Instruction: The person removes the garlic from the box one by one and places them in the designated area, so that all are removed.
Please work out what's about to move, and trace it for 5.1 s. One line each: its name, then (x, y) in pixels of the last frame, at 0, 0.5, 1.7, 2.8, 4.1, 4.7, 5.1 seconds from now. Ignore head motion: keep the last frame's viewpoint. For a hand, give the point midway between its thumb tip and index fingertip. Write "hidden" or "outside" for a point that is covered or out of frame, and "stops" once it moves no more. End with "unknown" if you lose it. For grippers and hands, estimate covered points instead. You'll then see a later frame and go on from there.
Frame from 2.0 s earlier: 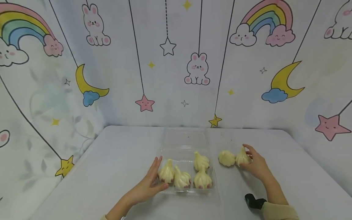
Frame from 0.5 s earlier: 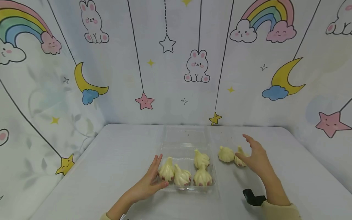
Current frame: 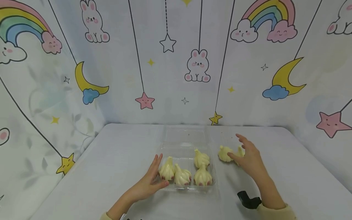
pale garlic bulb: (201, 159) (201, 159) (201, 159) (201, 159) (193, 157) (195, 155) (200, 152)
right hand: (235, 144) (224, 146) (207, 149) (193, 155) (193, 156) (193, 154) (198, 150)

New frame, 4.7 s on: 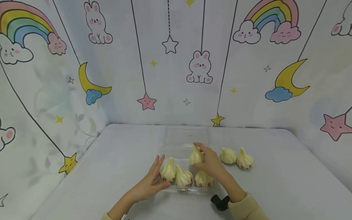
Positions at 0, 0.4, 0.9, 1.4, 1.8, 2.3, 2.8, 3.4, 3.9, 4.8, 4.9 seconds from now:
pale garlic bulb: (196, 156) (202, 153) (207, 152) (214, 152) (220, 150) (227, 149) (237, 147) (251, 145) (260, 146) (263, 157) (262, 158)
right hand: (195, 155) (200, 151) (206, 150) (214, 150) (220, 148) (228, 146) (239, 143) (254, 141) (263, 141) (265, 155) (265, 156)

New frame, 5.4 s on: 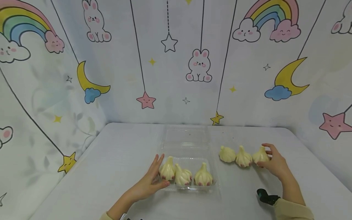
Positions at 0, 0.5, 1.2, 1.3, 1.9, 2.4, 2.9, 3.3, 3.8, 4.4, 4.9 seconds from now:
right hand: (263, 155) (259, 154) (263, 145) (262, 144) (248, 139) (233, 140) (220, 142) (207, 146) (194, 149) (178, 152) (170, 158)

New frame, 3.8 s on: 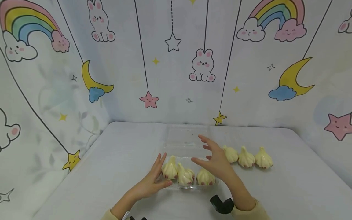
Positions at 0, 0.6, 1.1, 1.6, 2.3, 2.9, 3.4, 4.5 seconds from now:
pale garlic bulb: (171, 169) (171, 169) (171, 169) (171, 169) (169, 169) (169, 166) (170, 162) (172, 155)
right hand: (197, 148) (181, 152) (173, 157) (169, 162) (167, 167) (168, 165) (169, 161) (172, 153)

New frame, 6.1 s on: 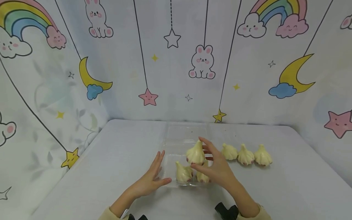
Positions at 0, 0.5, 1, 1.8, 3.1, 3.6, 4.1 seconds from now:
pale garlic bulb: (196, 154) (209, 152) (222, 151) (235, 152) (231, 162) stops
right hand: (196, 152) (211, 150) (223, 149) (234, 150) (230, 161) (228, 160) (230, 157)

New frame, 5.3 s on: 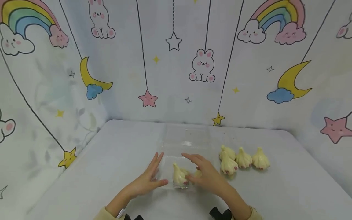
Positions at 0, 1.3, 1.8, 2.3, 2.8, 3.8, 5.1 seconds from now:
pale garlic bulb: (180, 176) (180, 175) (177, 173) (177, 171) (180, 167) (201, 160) (226, 158)
right hand: (184, 166) (175, 175) (174, 172) (175, 170) (177, 164) (200, 158) (226, 155)

